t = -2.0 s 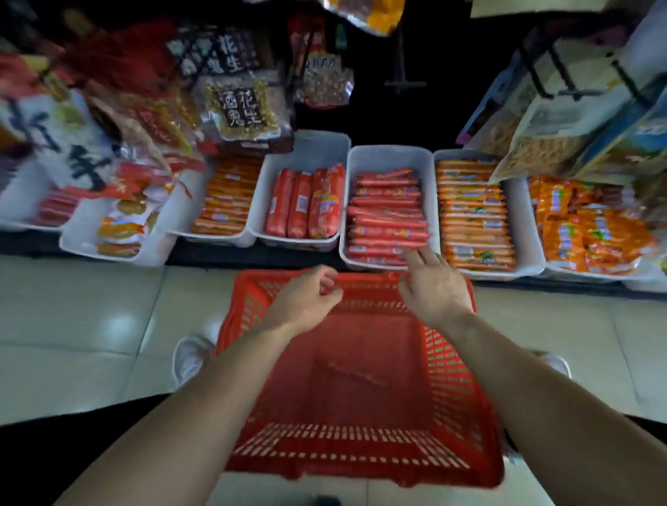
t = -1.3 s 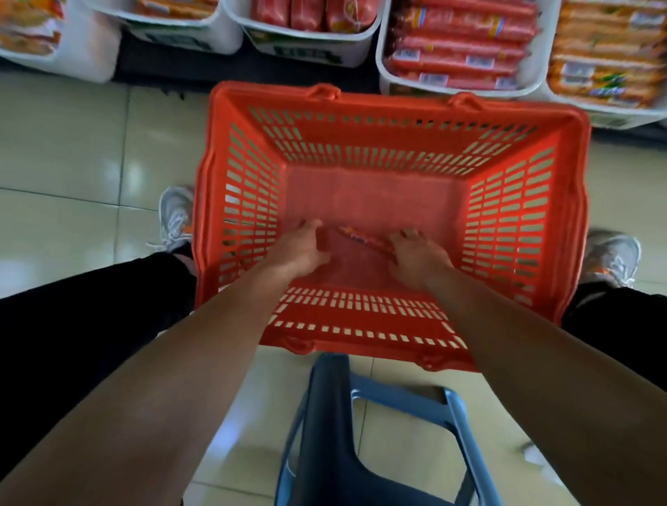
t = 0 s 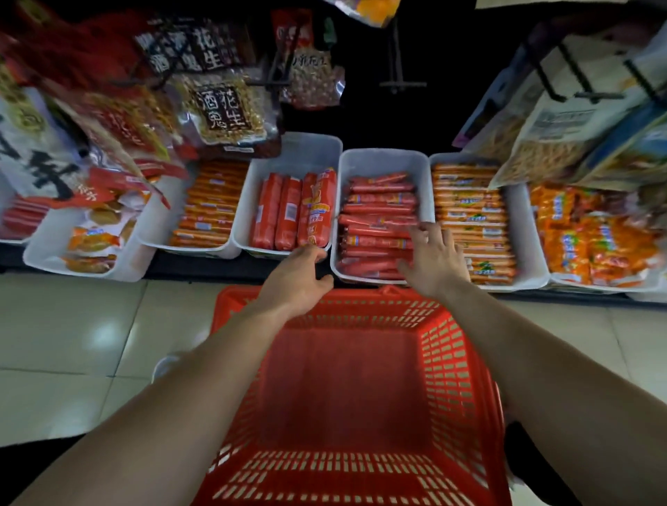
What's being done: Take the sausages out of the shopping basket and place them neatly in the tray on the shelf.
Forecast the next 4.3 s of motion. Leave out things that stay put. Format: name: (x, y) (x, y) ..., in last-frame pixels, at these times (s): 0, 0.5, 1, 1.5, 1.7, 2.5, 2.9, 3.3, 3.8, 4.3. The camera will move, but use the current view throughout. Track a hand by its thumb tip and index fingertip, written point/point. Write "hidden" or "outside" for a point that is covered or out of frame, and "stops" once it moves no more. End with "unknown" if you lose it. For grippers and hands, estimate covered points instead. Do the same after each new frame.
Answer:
left hand: (331, 275)/(325, 252) (367, 236)/(361, 205) (362, 225)/(360, 204) (359, 207)/(355, 189) (353, 211)/(354, 190) (361, 218)/(354, 192) (355, 217)/(352, 194) (350, 215)/(352, 195) (346, 220)/(349, 202) (342, 216)/(348, 199)
right hand: (398, 260)/(410, 226) (381, 220)/(386, 193) (388, 222)/(390, 198) (374, 207)/(372, 183) (371, 224)/(365, 198) (372, 193)/(374, 170) (366, 200)/(370, 176) (367, 182)/(374, 160) (374, 182)/(380, 159) (366, 199)/(373, 173)

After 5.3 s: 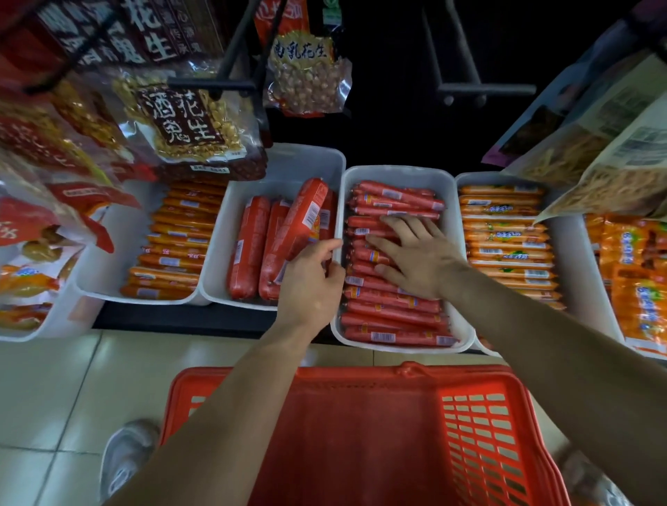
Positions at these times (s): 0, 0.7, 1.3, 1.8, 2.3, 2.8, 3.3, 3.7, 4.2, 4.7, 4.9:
left hand: (332, 261)/(339, 238) (391, 209)/(362, 179) (396, 210)/(376, 187) (341, 242)/(348, 223) (338, 266)/(339, 239) (337, 268)/(337, 238) (337, 268)/(338, 238) (338, 268)/(338, 239) (360, 250)/(354, 224) (381, 227)/(371, 193) (379, 233)/(374, 197)
right hand: (376, 263)/(369, 226) (404, 226)/(418, 179) (407, 225)/(415, 180) (419, 223)/(407, 191) (360, 274)/(347, 261) (364, 305)/(347, 298) (368, 317)/(349, 319) (356, 331)/(340, 328) (393, 267)/(392, 242) (397, 251)/(404, 208) (398, 256)/(410, 196)

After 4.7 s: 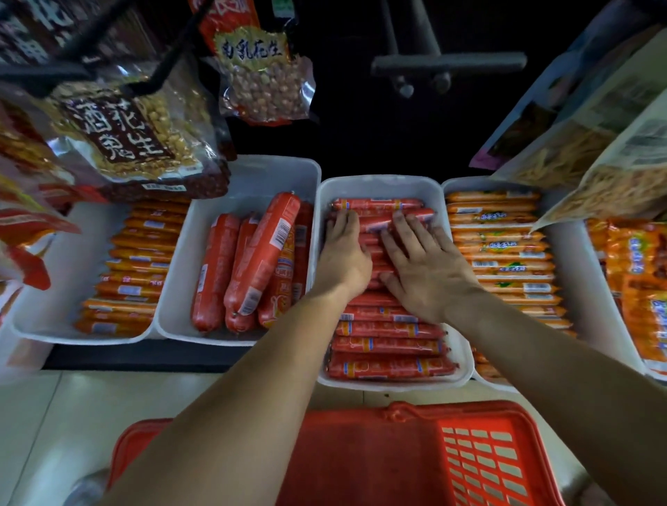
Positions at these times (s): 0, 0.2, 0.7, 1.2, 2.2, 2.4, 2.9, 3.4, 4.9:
thick red sausage with cartoon label: (263, 252) (263, 252) (263, 252) (263, 252) (263, 252) (263, 252) (261, 255) (261, 247) (246, 273)
left hand: (361, 243)/(349, 205) (360, 249)/(352, 209) (356, 264)/(368, 236) (353, 312)/(363, 290) (368, 299)/(345, 255) (380, 299)/(355, 256) (233, 323)/(235, 293) (228, 291)/(236, 272) (234, 297)/(239, 264)
right hand: (379, 269)/(385, 221) (380, 275)/(391, 208) (388, 283)/(382, 238) (396, 308)/(390, 275) (378, 297)/(381, 249) (381, 298)/(385, 249) (290, 305)/(312, 267) (223, 277)/(235, 248) (278, 301)/(280, 257)

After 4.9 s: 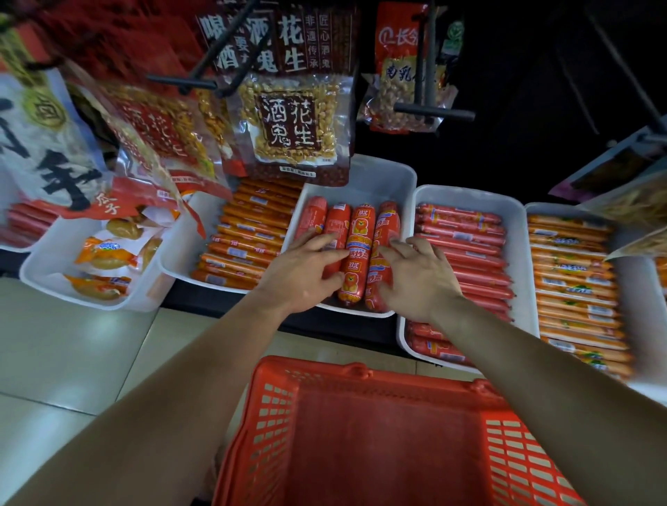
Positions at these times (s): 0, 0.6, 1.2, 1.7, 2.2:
left hand: (345, 272)/(346, 245) (349, 257)/(315, 219) (305, 235)/(304, 220) (304, 235)/(307, 221) (310, 239)/(306, 221)
right hand: (380, 281)/(381, 245) (354, 210)/(376, 212) (329, 212)/(343, 212) (307, 214)/(314, 199) (338, 213)/(359, 210)

